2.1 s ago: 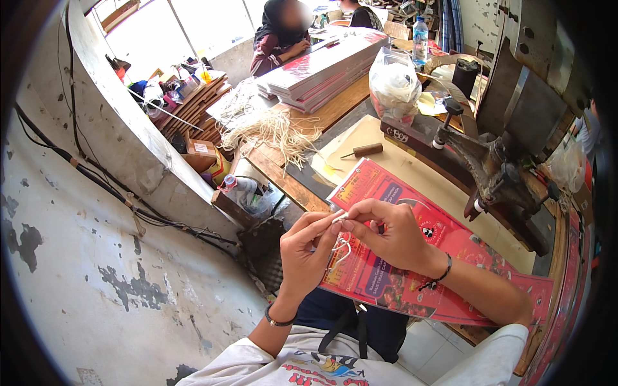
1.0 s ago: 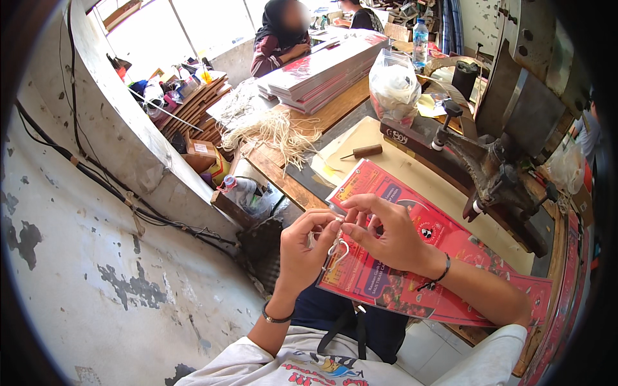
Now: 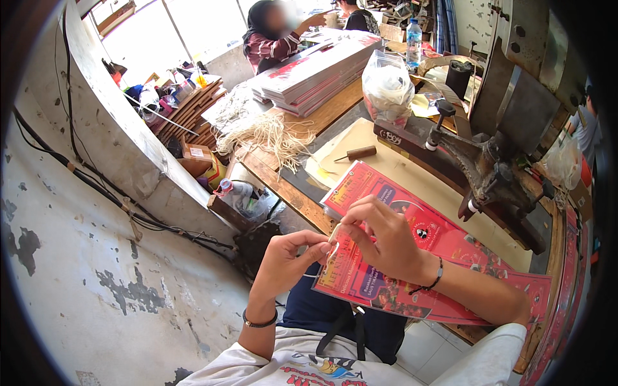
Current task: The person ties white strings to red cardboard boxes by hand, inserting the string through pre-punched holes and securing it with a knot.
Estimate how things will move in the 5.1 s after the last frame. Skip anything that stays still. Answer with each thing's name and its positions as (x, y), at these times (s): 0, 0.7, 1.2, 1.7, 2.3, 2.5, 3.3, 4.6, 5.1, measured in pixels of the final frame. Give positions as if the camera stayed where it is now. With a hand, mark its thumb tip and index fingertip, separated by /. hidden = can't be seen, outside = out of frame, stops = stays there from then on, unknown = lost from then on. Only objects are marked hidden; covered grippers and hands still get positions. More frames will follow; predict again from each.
left hand: (326, 245)/(330, 243) (333, 238)/(334, 226) (333, 232)/(333, 217) (327, 227)/(326, 223) (328, 227)/(328, 223) (331, 230)/(329, 221) (332, 227)/(335, 220) (336, 240)/(337, 225) (336, 238)/(338, 226)
right hand: (345, 227)/(349, 220) (347, 215)/(355, 207) (341, 228)/(344, 220) (343, 228)/(347, 221) (340, 233)/(342, 225) (342, 232)/(343, 223) (345, 229)/(335, 213) (346, 224)/(349, 222) (346, 231)/(345, 223)

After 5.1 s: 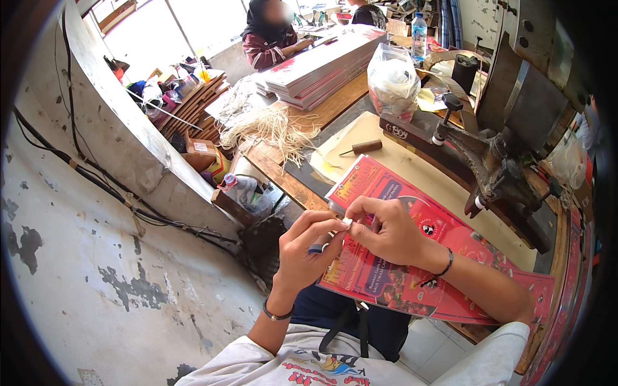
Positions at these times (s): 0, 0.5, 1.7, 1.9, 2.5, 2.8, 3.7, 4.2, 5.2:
long red printed cardboard strip: (430, 287) (429, 287) (427, 287) (427, 287) (425, 289) (426, 289) (441, 310) hidden (582, 279)
white string: (345, 230) (342, 235) (333, 239) (330, 239) (326, 229) (335, 244) (322, 235) hidden hidden
left hand: (341, 234)/(343, 221) (342, 235)/(343, 222) (325, 217)/(325, 213) (308, 210)/(309, 205) (280, 194)/(282, 194) (285, 244)/(312, 251) (304, 248)/(330, 256) (348, 198)/(345, 179) (346, 193)/(346, 173)
right hand: (351, 227)/(351, 218) (352, 222)/(349, 212) (345, 232)/(341, 214) (342, 235)/(339, 217) (345, 227)/(350, 217) (350, 218)/(354, 213) (445, 362)/(480, 311) unknown

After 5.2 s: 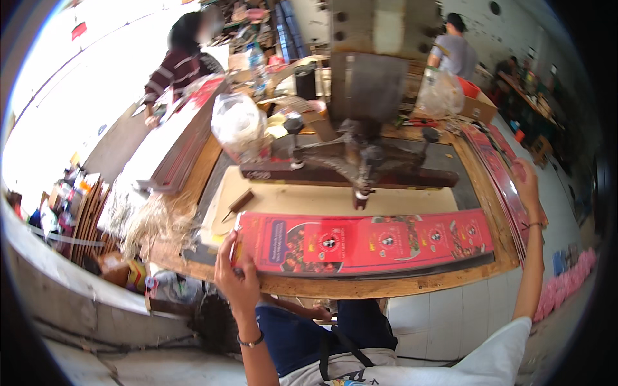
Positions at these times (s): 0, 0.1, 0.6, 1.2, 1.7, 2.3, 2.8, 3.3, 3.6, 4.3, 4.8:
long red printed cardboard strip: (504, 179) (493, 198) stops
stack of red printed cardboard strips: (365, 245) (359, 245) (356, 240) (354, 249) (351, 248) (357, 246) (368, 247) (382, 248) (394, 247) (437, 255) (414, 247)
long red printed cardboard strip: (365, 241) (359, 240) (356, 235) (354, 244) (351, 243) (358, 241) (366, 243) (378, 244) (391, 244) (436, 250) (412, 244)
left hand: (242, 253)/(233, 236) (237, 253)/(223, 236) (238, 255)/(232, 238) (243, 247)/(231, 238) (244, 266)/(226, 256) (236, 236)/(234, 212) (234, 239)/(233, 207) (243, 242)/(239, 209) (262, 243)/(259, 211) (331, 244)/(322, 211) (212, 238)/(211, 232)
right hand: (512, 171)/(515, 163) (504, 152)/(505, 147) (250, 243)/(252, 214) (243, 226)/(260, 212) (246, 239)/(251, 211) (350, 283)/(325, 223) (436, 273)/(422, 215) (441, 273)/(427, 221) (457, 270)/(441, 221) (352, 272)/(337, 255) (282, 257)/(285, 252)

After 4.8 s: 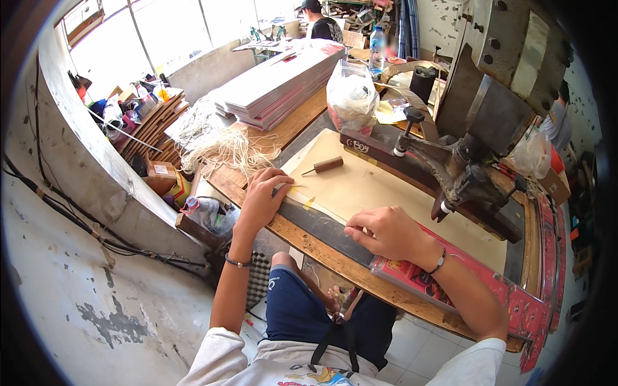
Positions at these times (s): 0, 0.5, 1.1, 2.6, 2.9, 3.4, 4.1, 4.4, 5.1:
long red printed cardboard strip: (464, 278) (464, 278) (464, 278) (464, 278) (463, 279) (463, 276) (451, 283) (437, 273) (426, 272)
white string: hidden (275, 170) (349, 199) (424, 233) (425, 237) (420, 242) (450, 240) (401, 234) (373, 232)
left hand: (288, 185)/(290, 179) (289, 181)/(291, 178) (338, 201)/(339, 193) (393, 247)/(389, 214) (404, 244)/(397, 221) (393, 243)/(409, 214) (394, 241)/(381, 234) (374, 238)/(356, 235) (355, 242)/(360, 240)
right hand: (350, 232)/(354, 229) (352, 228)/(353, 226) (352, 222)/(351, 205) (427, 242)/(431, 235) (418, 240)/(423, 237) (413, 244)/(414, 236) (390, 274)/(387, 268) (382, 240)/(378, 233) (377, 239)/(371, 227)

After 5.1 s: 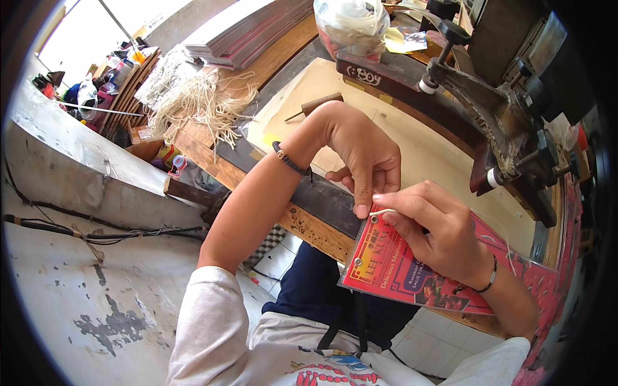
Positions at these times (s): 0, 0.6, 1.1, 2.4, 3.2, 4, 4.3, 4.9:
long red printed cardboard strip: (454, 270) (455, 270) (454, 267) (461, 267) (463, 262) (477, 254) (472, 261) (464, 259)
white string: (386, 211) (384, 215) (381, 221) (389, 210) (388, 201) (418, 192) (428, 198) (411, 238)
left hand: (360, 221)/(367, 214) (363, 224)/(370, 216) (366, 223)/(370, 213) (356, 190)/(386, 175) (341, 97)/(350, 92) (402, 163)/(398, 164) (399, 193)/(385, 188) (394, 203)/(385, 189)
right hand: (392, 220)/(384, 206) (394, 222)/(394, 212) (393, 227)/(393, 217) (391, 211)/(395, 202) (405, 240)/(398, 214) (435, 219)/(419, 221) (476, 211)/(443, 210) (396, 316)/(392, 291)

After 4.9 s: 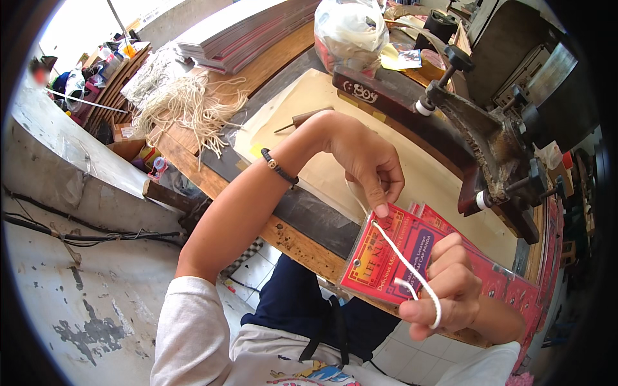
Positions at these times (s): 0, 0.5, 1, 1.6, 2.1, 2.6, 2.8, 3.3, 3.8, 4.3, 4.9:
long red printed cardboard strip: (449, 275) (449, 273) (450, 274) (454, 277) (449, 274) (451, 277) (451, 274) (450, 272) (452, 273) (464, 285) (471, 289)
white string: (404, 259) (425, 250) (349, 269) (373, 253) (424, 245) (377, 241) (377, 238) (380, 231) (382, 230) (374, 216) (337, 233)
left hand: (382, 221)/(372, 206) (385, 219)/(376, 202) (384, 218)/(375, 201) (381, 218)/(371, 198) (381, 216)/(367, 195) (382, 217)/(368, 197) (381, 218)/(369, 195) (381, 219)/(370, 195) (381, 216)/(371, 194) (393, 175)/(372, 153) (325, 257)/(341, 226)
right hand: (388, 333)/(386, 310) (416, 354)/(428, 340) (398, 256)/(395, 244) (354, 318)/(336, 308) (516, 255)/(494, 232) (381, 252)/(371, 241) (384, 259)/(369, 251) (373, 266)/(370, 257) (368, 261)/(365, 248) (368, 256)/(366, 250) (366, 258)/(359, 246)

